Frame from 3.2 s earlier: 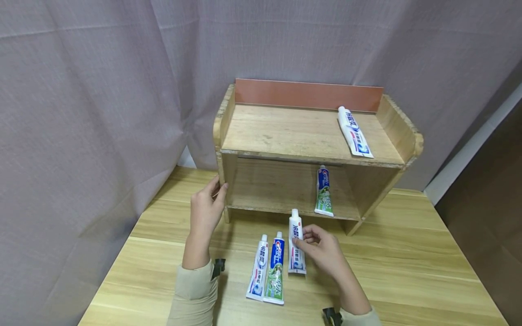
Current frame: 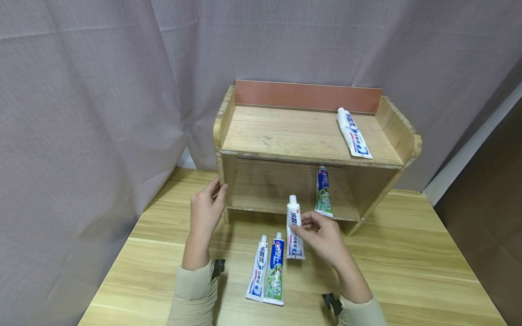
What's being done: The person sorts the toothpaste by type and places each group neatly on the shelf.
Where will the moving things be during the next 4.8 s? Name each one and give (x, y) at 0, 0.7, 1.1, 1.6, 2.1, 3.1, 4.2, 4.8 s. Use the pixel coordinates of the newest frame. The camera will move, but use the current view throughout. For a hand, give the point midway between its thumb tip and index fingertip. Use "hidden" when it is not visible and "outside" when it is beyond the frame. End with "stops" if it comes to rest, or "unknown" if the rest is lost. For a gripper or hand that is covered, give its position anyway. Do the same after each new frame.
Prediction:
white toothpaste tube: (294, 228) (295, 225) (296, 223) (295, 222) (295, 219) (296, 215) (297, 206) (297, 204)
right hand: (302, 224) (303, 221) (303, 219) (303, 218) (303, 216) (304, 212) (305, 203) (305, 201)

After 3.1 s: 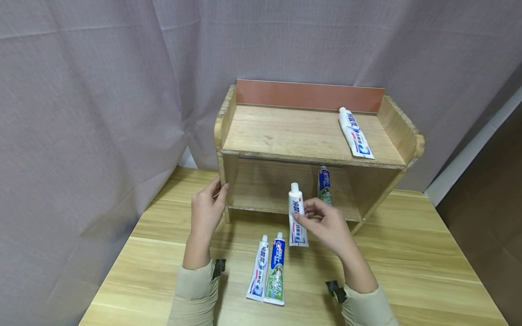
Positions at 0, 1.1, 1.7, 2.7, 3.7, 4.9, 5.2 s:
white toothpaste tube: (297, 216) (298, 206) (298, 204) (298, 199) (298, 189) (297, 173) (298, 171)
right hand: (305, 212) (306, 203) (306, 201) (307, 198) (308, 188) (306, 171) (307, 170)

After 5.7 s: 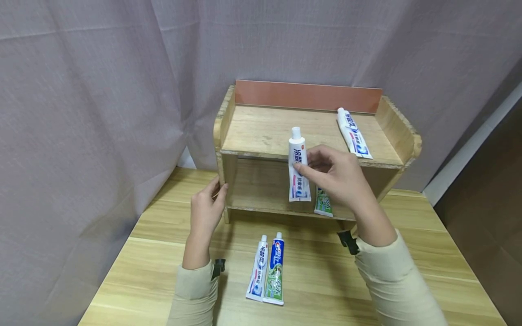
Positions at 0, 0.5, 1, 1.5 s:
white toothpaste tube: (299, 166) (300, 159) (300, 148) (301, 128)
right hand: (308, 164) (309, 157) (309, 143) (311, 124)

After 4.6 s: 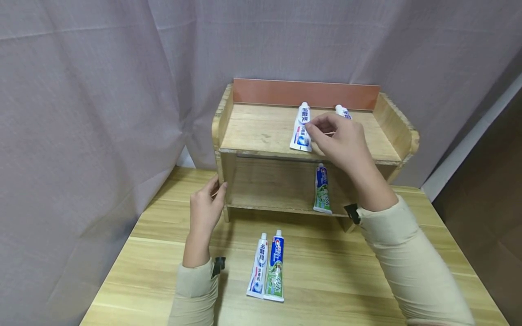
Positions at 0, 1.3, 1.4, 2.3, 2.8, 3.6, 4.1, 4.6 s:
right hand: (317, 126) (319, 152) (318, 154) (308, 192) (301, 208) (295, 218) (287, 233) (288, 247)

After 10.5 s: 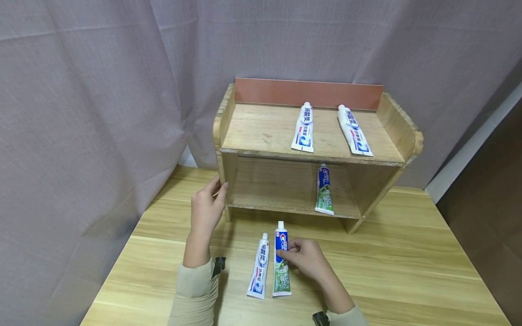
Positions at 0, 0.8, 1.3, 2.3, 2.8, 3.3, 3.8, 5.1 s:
blue and green toothpaste tube: (281, 260) (282, 255) (282, 252) (283, 247) (284, 244) (284, 240) (283, 237) (284, 230)
right hand: (289, 252) (290, 248) (290, 246) (292, 241) (292, 238) (292, 236) (291, 233) (293, 226)

